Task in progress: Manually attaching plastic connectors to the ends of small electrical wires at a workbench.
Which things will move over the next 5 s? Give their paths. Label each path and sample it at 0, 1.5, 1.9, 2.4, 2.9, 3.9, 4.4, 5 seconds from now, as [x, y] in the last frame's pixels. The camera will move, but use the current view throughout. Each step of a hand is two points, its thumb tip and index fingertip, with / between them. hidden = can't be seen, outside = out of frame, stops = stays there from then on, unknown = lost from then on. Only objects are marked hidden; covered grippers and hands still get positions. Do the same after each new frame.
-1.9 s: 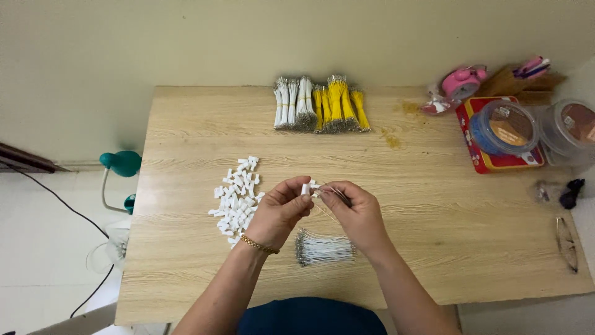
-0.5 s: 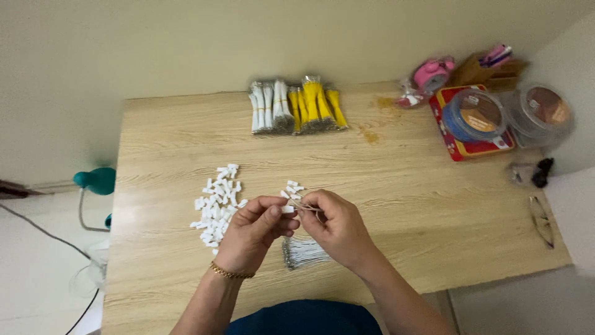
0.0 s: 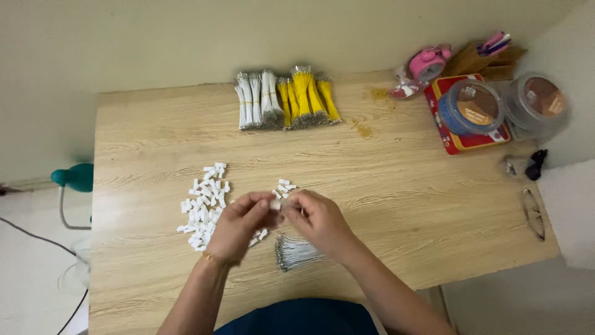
white plastic connector: [275, 205] [274, 201] [275, 207] [281, 207] [278, 208] [276, 208] [264, 214] [269, 197]
few thin white wires: [293, 207] [296, 206] [311, 215] [307, 213] [301, 218] [297, 208] [281, 218] [296, 202]
left hand: [265, 200]/[270, 195] [266, 201]/[270, 187] [264, 206]/[272, 193] [267, 204]/[276, 193] [266, 205]/[273, 196] [272, 210]/[276, 202] [266, 214]/[270, 209] [247, 213]/[245, 209]
right hand: [288, 209]/[288, 209] [288, 211]/[284, 206] [301, 224]/[300, 221] [300, 219]/[301, 219] [291, 222]/[291, 220] [293, 217]/[291, 215] [279, 221]/[281, 222] [300, 201]/[296, 198]

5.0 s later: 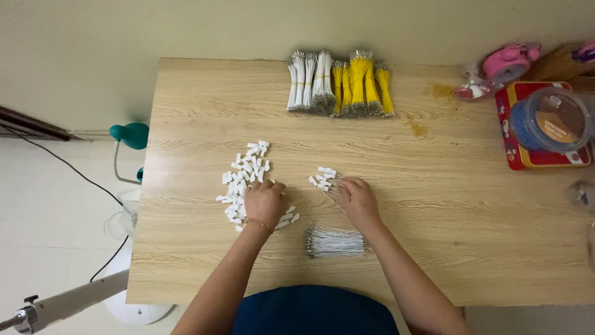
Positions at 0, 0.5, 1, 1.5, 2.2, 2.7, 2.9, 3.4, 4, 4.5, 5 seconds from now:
white plastic connector: hidden [290, 191] [312, 187] [319, 194] [318, 197] [312, 194] [310, 194] [317, 192] stops
white plastic connector: hidden hidden hidden hidden hidden hidden hidden hidden [294, 212] [303, 212] [307, 204]
few thin white wires: [337, 189] [336, 194] [337, 200] [347, 211] [340, 210] [324, 198] [319, 196] [328, 197] hidden hidden hidden
small bunch of white wires: hidden hidden hidden hidden hidden hidden hidden hidden [323, 230] [337, 207] [342, 205]
left hand: [284, 191]/[283, 188] [291, 196]/[291, 190] [303, 192]/[304, 176] [307, 196]/[311, 182] [308, 199]/[310, 188] [303, 194]/[304, 185] [304, 192]/[302, 185] [298, 217]/[293, 210] [299, 218]/[298, 212] [306, 218]/[306, 208] [327, 237]/[333, 233]
right hand: [341, 189]/[338, 186] [326, 199]/[335, 189] [338, 209]/[333, 200] [349, 216]/[349, 210] [335, 211]/[334, 210] [324, 199]/[327, 203] [322, 198]/[325, 198] [326, 199]/[328, 191] [326, 232]/[328, 231] [340, 214]/[336, 208] [340, 211]/[336, 208]

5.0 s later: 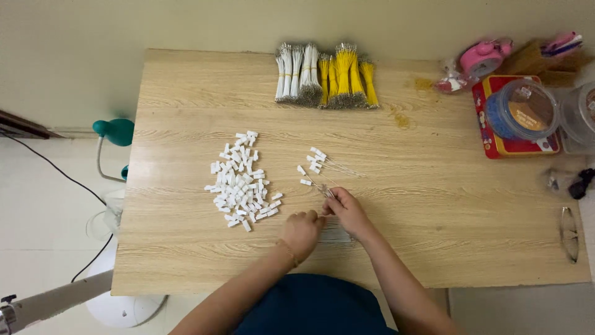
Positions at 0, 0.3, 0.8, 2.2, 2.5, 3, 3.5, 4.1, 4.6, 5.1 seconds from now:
white plastic connector: [294, 191] [296, 185] [300, 173] [293, 197] [304, 187] stops
small bunch of white wires: [329, 194] [362, 190] [341, 169] [309, 200] [318, 188] [323, 170] [326, 176] [333, 181] stops
left hand: [315, 226]/[321, 222] [318, 231]/[320, 228] [296, 172]/[296, 163] [294, 196]/[291, 195] [270, 179]/[268, 171] [258, 161]/[254, 161] [299, 180]/[299, 171] [303, 186]/[305, 176] [291, 185]/[297, 171] [284, 181]/[295, 173]
right hand: [327, 200]/[323, 197] [359, 180]/[359, 181] [330, 177]/[326, 178] [309, 203]/[307, 201] [319, 195]/[314, 188] [325, 174]/[322, 173] [310, 187]/[311, 181] [314, 191]/[315, 183] [323, 192]/[323, 187] [320, 194]/[319, 190]

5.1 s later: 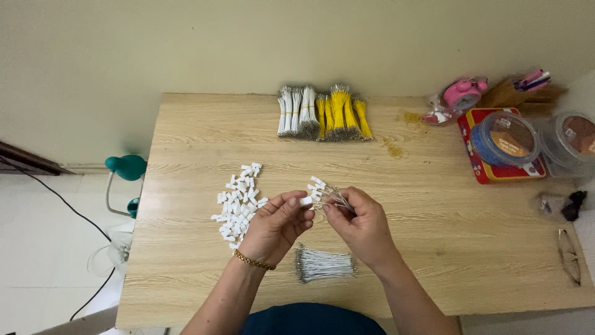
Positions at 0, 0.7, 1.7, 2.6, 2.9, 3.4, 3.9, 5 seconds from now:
small bunch of white wires: [339, 199] [334, 201] [323, 203] [332, 202] [334, 198] [340, 206] [337, 206] [325, 207]
left hand: [293, 199]/[303, 192] [293, 198]/[302, 195] [258, 199]/[256, 195] [307, 206]/[311, 201] [309, 206]/[312, 204] [301, 204]/[303, 196] [300, 204]/[303, 198] [303, 207]/[304, 203]
right hand: [326, 208]/[325, 205] [321, 209]/[320, 205] [324, 208]/[323, 210] [320, 212]/[317, 206] [327, 199]/[323, 217] [325, 211]/[323, 212] [324, 209]/[323, 215] [319, 212]/[318, 211]

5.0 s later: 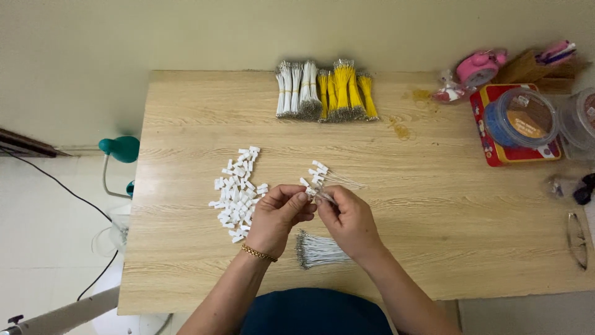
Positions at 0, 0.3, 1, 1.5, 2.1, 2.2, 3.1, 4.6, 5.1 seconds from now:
small bunch of white wires: [325, 196] [323, 197] [321, 194] [327, 183] [339, 186] [340, 188] [338, 192] [331, 192] [332, 193]
left hand: [302, 195]/[303, 190] [300, 197]/[301, 193] [300, 195]/[297, 185] [267, 187]/[262, 189] [301, 184]/[304, 173] [301, 184]/[302, 173] [302, 186]/[302, 182] [261, 197]/[265, 197] [274, 189]/[276, 180]
right hand: [319, 201]/[317, 201] [315, 202]/[314, 202] [323, 201]/[319, 201] [325, 188]/[322, 185] [323, 194]/[322, 187] [323, 196]/[323, 187] [322, 198]/[324, 195] [332, 196]/[330, 190] [328, 197]/[329, 198]

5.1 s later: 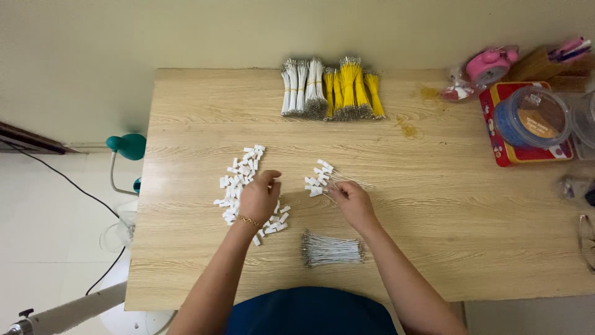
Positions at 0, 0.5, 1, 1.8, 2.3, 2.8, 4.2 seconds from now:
left hand: [277, 185]/[279, 176] [307, 190]/[307, 179] [318, 194]/[318, 192] [312, 190]/[317, 192] [298, 184]/[299, 175] [307, 190]/[304, 178] [282, 202]/[275, 195]
right hand: [332, 194]/[333, 194] [328, 190]/[323, 177] [324, 202]/[325, 194] [323, 199]/[323, 195] [321, 204]/[324, 201] [324, 203]/[324, 198] [329, 192]/[327, 189]

